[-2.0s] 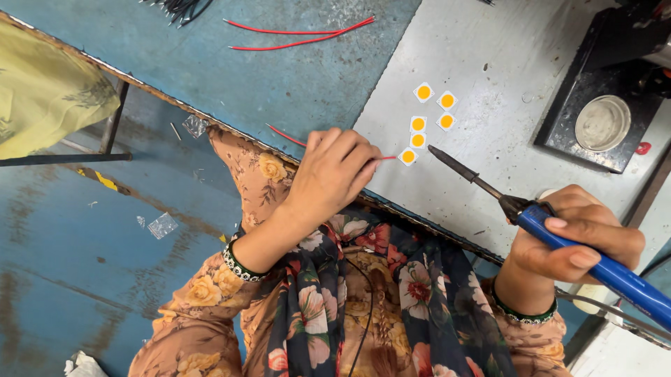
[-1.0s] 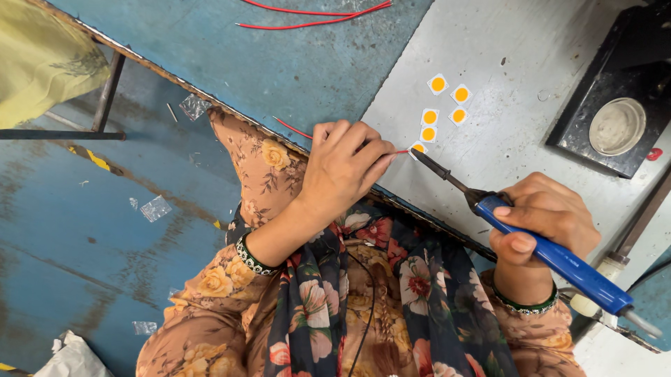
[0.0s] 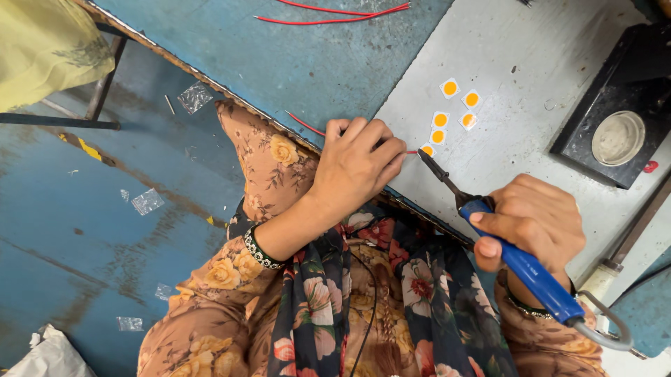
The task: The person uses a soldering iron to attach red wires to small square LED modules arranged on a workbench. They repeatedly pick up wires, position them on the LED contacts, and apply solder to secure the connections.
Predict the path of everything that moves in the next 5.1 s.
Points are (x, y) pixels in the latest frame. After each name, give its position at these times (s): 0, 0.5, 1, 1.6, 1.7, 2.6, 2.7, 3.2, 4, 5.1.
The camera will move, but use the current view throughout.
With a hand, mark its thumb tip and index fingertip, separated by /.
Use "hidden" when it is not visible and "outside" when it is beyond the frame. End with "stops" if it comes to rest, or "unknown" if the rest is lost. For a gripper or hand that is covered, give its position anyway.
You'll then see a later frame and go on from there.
blue soldering iron: (486, 221) (486, 216) (498, 209) (484, 204) (492, 204) (599, 183) (617, 175) (628, 188) (542, 199) (523, 201)
red wire: (350, 145) (351, 144) (353, 143) (353, 142) (353, 143) (354, 140) (361, 134) stops
red wire: (335, 12) (335, 12) (335, 12) (335, 12) (335, 12) (335, 12) (335, 12) (330, 16) (374, 115) (370, 114)
left hand: (403, 155)/(400, 150) (403, 155)/(401, 150) (404, 155)/(401, 149) (404, 155)/(401, 149) (404, 154)/(402, 148) (406, 161)/(403, 153) (406, 165)/(405, 145) (395, 14)/(389, 7) (415, 138)/(425, 132) (415, 134)/(421, 130)
right hand: (476, 232)/(483, 216) (485, 229)/(492, 213) (501, 218)/(508, 205) (479, 204)/(488, 201) (491, 208)/(499, 200) (670, 204)/(633, 190) outside/(644, 188) outside/(659, 200) (566, 210)/(551, 191) (543, 209)/(532, 196)

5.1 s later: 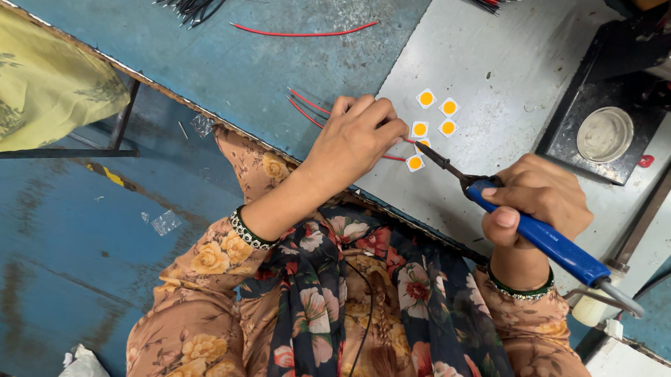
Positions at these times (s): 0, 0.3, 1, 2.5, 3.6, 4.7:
blue soldering iron: (493, 197) (489, 195) (499, 193) (587, 171) (561, 175) (511, 179)
red wire: (305, 35) (305, 35) (305, 35) (305, 35) (354, 144) (347, 132)
left hand: (396, 139)/(401, 135) (393, 138)/(401, 133) (393, 137)/(402, 133) (399, 144)/(400, 131) (402, 152)/(401, 142) (392, 137)/(398, 128)
right hand: (508, 202)/(505, 192) (494, 196)/(495, 194) (512, 197)/(513, 188) (655, 188)/(625, 179) (623, 180)/(608, 175) (537, 189)/(535, 169)

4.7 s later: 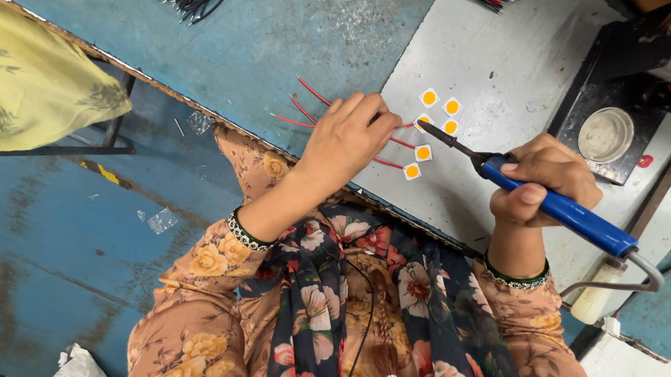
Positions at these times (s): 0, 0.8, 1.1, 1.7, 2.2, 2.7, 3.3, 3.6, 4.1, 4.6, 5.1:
blue soldering iron: (507, 175) (476, 180) (466, 182) (494, 179) (476, 178) (488, 181) (476, 181) (468, 182) (476, 184) (452, 189) (483, 189)
right hand: (533, 185)/(531, 165) (494, 181)/(496, 171) (489, 184)/(496, 173) (529, 186)/(530, 169) (511, 182)/(515, 166) (525, 183)/(528, 171) (511, 178)/(516, 167) (503, 179)/(511, 170) (515, 184)/(522, 170) (475, 178)/(484, 174) (519, 189)/(529, 172)

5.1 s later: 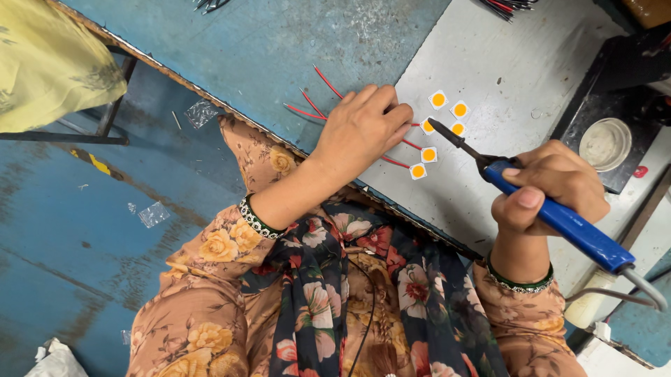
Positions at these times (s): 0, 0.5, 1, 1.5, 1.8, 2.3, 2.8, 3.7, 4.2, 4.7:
blue soldering iron: (513, 180) outside hidden hidden hidden hidden hidden outside stops
red wire: (349, 139) (349, 139) (349, 139) (366, 133) (374, 127) outside hidden hidden hidden hidden
red wire: (362, 115) (362, 115) (362, 115) (372, 127) (376, 126) outside hidden hidden hidden hidden
red wire: (353, 125) (352, 118) (363, 119) (366, 127) (375, 124) outside hidden hidden hidden hidden
square yellow LED module: (417, 171) (417, 171) (417, 171) (429, 172) (446, 154) outside hidden hidden hidden hidden
square yellow LED module: (429, 155) (429, 155) (429, 155) (442, 157) (453, 141) outside hidden hidden hidden hidden
square yellow LED module: (428, 126) (428, 126) (428, 126) (443, 127) (447, 133) outside hidden hidden hidden hidden
left hand: (407, 126)/(402, 119) (405, 127)/(402, 118) (415, 132)/(414, 117) (379, 147)/(390, 128) (395, 132)/(392, 126) outside outside outside outside outside
right hand: (532, 190)/(538, 176) outside outside outside (648, 229)/outside (520, 233)/(547, 225) (517, 235)/(537, 230) (516, 237)/(530, 236) (525, 233)/(538, 232) (529, 229)/(539, 227)

